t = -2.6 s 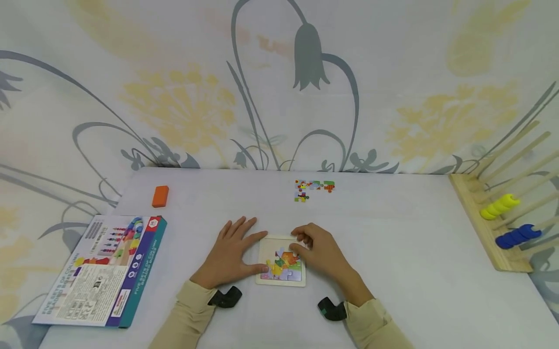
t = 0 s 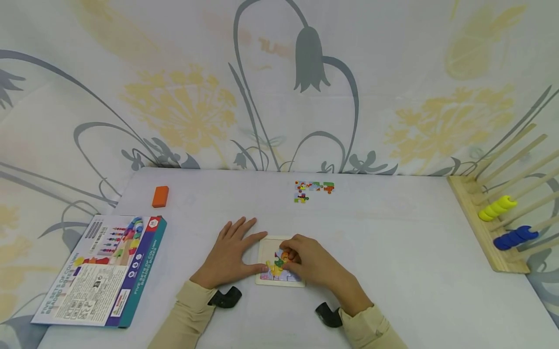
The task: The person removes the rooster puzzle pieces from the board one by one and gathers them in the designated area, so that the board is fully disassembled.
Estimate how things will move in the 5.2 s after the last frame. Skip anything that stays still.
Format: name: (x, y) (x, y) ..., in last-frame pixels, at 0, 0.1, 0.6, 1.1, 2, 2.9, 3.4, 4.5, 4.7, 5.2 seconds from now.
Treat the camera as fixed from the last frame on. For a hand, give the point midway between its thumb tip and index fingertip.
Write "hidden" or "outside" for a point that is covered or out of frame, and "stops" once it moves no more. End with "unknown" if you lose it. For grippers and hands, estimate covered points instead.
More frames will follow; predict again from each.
green and orange rooster-body puzzle piece: (282, 258) (282, 257) (296, 244) (311, 225) (316, 198) stops
right hand: (283, 257) (283, 256) (298, 240) (313, 222) (320, 199) (320, 198) (319, 198) (318, 210) (316, 214) (308, 233)

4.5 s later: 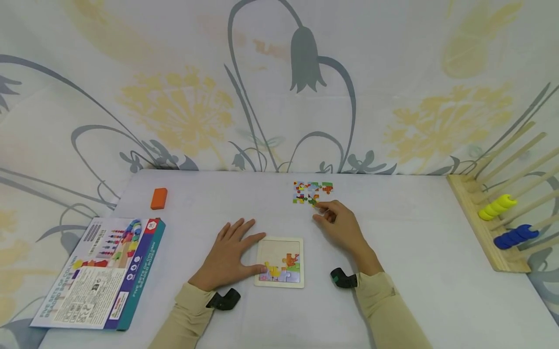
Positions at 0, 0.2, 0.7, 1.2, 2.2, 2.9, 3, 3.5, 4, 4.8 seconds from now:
right hand: (317, 211) (315, 215) (307, 234) (297, 257) (295, 267) (296, 266) (297, 265) (296, 263) (295, 264) (291, 265)

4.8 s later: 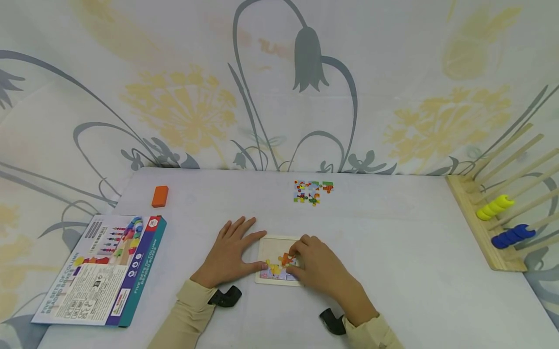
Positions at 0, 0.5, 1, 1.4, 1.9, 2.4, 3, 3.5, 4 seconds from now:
orange rooster-tail puzzle piece: (287, 260) (288, 263) (307, 243) (325, 222) (329, 201) stops
right hand: (292, 263) (293, 266) (312, 245) (329, 224) (333, 204) (334, 201) stops

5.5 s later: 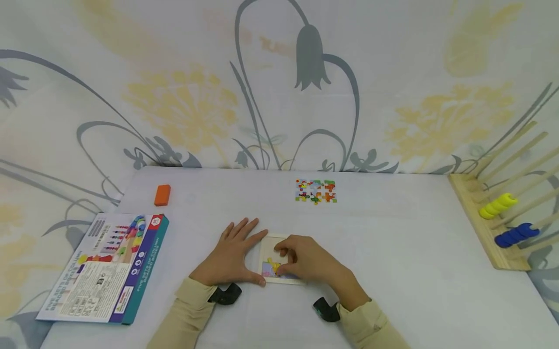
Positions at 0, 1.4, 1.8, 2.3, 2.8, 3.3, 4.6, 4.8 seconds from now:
purple and yellow corner puzzle piece: (268, 269) (269, 268) (268, 267) (289, 241) (298, 226) (302, 217) (301, 208) (301, 208)
right hand: (279, 260) (272, 269) (272, 267) (292, 241) (300, 226) (306, 218) (305, 210) (305, 210)

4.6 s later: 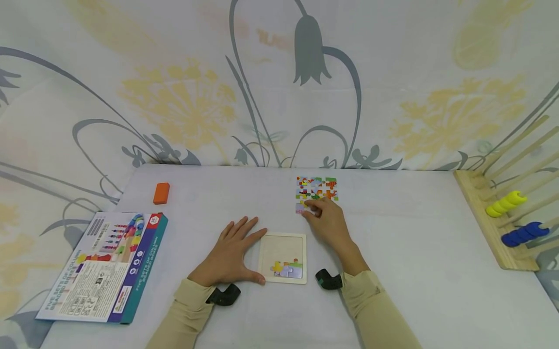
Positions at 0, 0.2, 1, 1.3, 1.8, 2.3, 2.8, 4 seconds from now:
right hand: (305, 208) (305, 208) (304, 218) (297, 238) (286, 265) (286, 272) (286, 271) (282, 276)

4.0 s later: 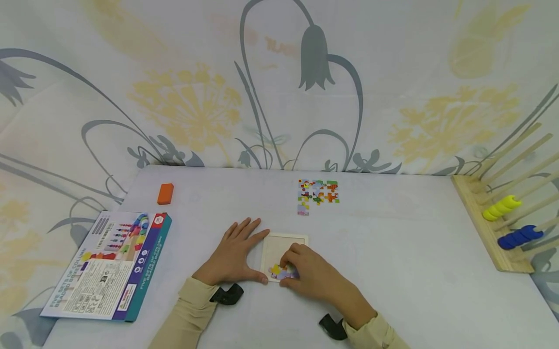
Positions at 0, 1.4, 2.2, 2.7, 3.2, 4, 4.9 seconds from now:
yellow and lilac edge puzzle piece: (279, 272) (282, 259) (321, 224) (320, 212) stops
right hand: (284, 275) (286, 260) (324, 224) (325, 214) (324, 212) (324, 212) (314, 232)

